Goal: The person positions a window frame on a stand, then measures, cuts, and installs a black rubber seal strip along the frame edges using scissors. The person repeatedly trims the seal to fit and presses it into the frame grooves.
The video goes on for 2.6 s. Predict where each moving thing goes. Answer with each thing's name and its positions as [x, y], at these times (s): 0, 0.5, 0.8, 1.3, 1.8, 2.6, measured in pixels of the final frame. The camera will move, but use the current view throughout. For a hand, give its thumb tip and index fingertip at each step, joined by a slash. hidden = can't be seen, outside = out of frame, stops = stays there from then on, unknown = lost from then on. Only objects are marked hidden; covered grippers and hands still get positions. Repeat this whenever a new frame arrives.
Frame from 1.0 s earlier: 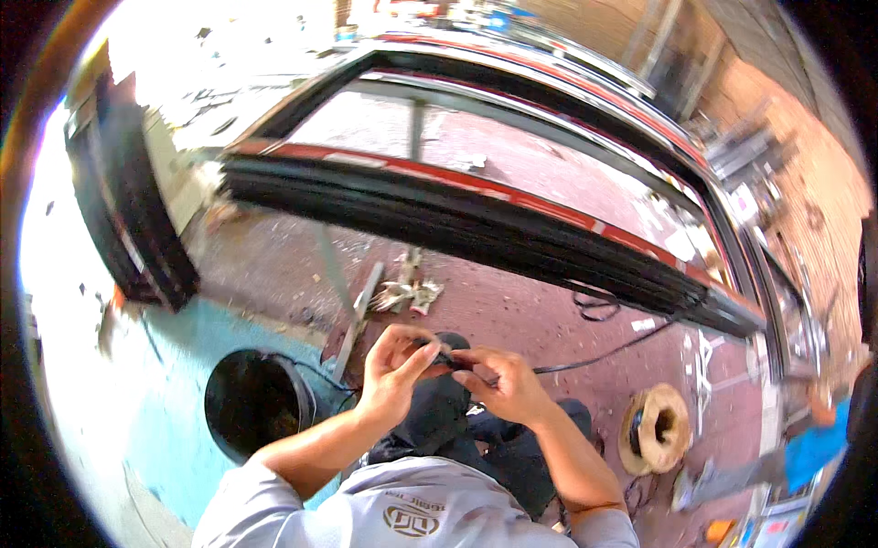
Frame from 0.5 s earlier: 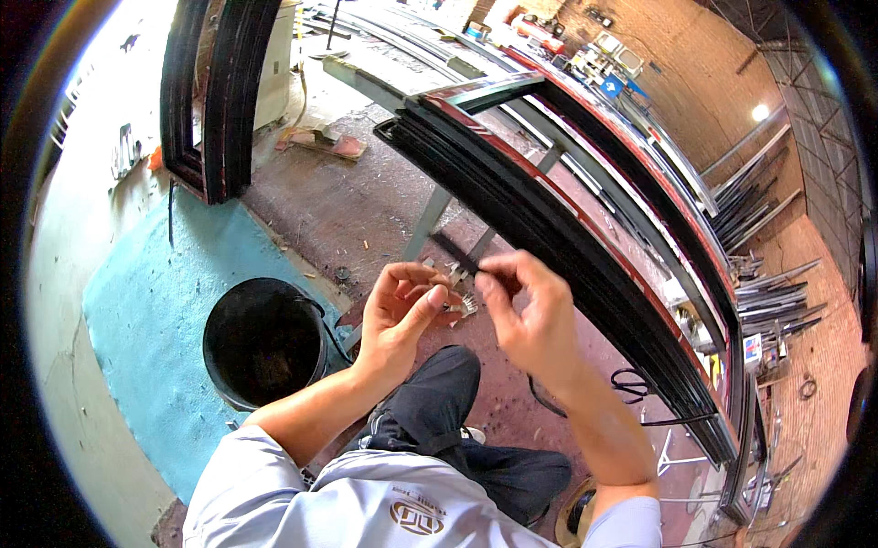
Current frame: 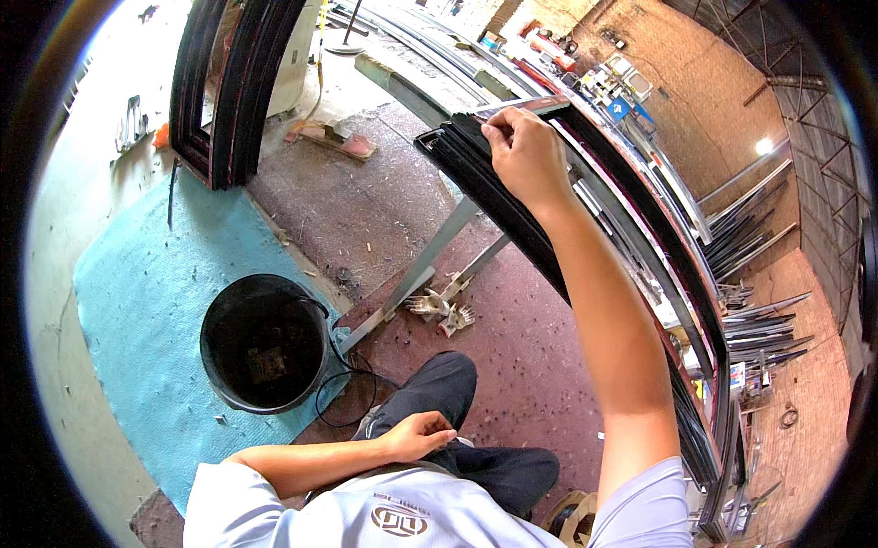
right hand: [487, 126]/[495, 129] [482, 129]/[494, 135] [477, 122]/[500, 120] [476, 119]/[504, 118] [478, 121]/[512, 123] [482, 126]/[504, 148]

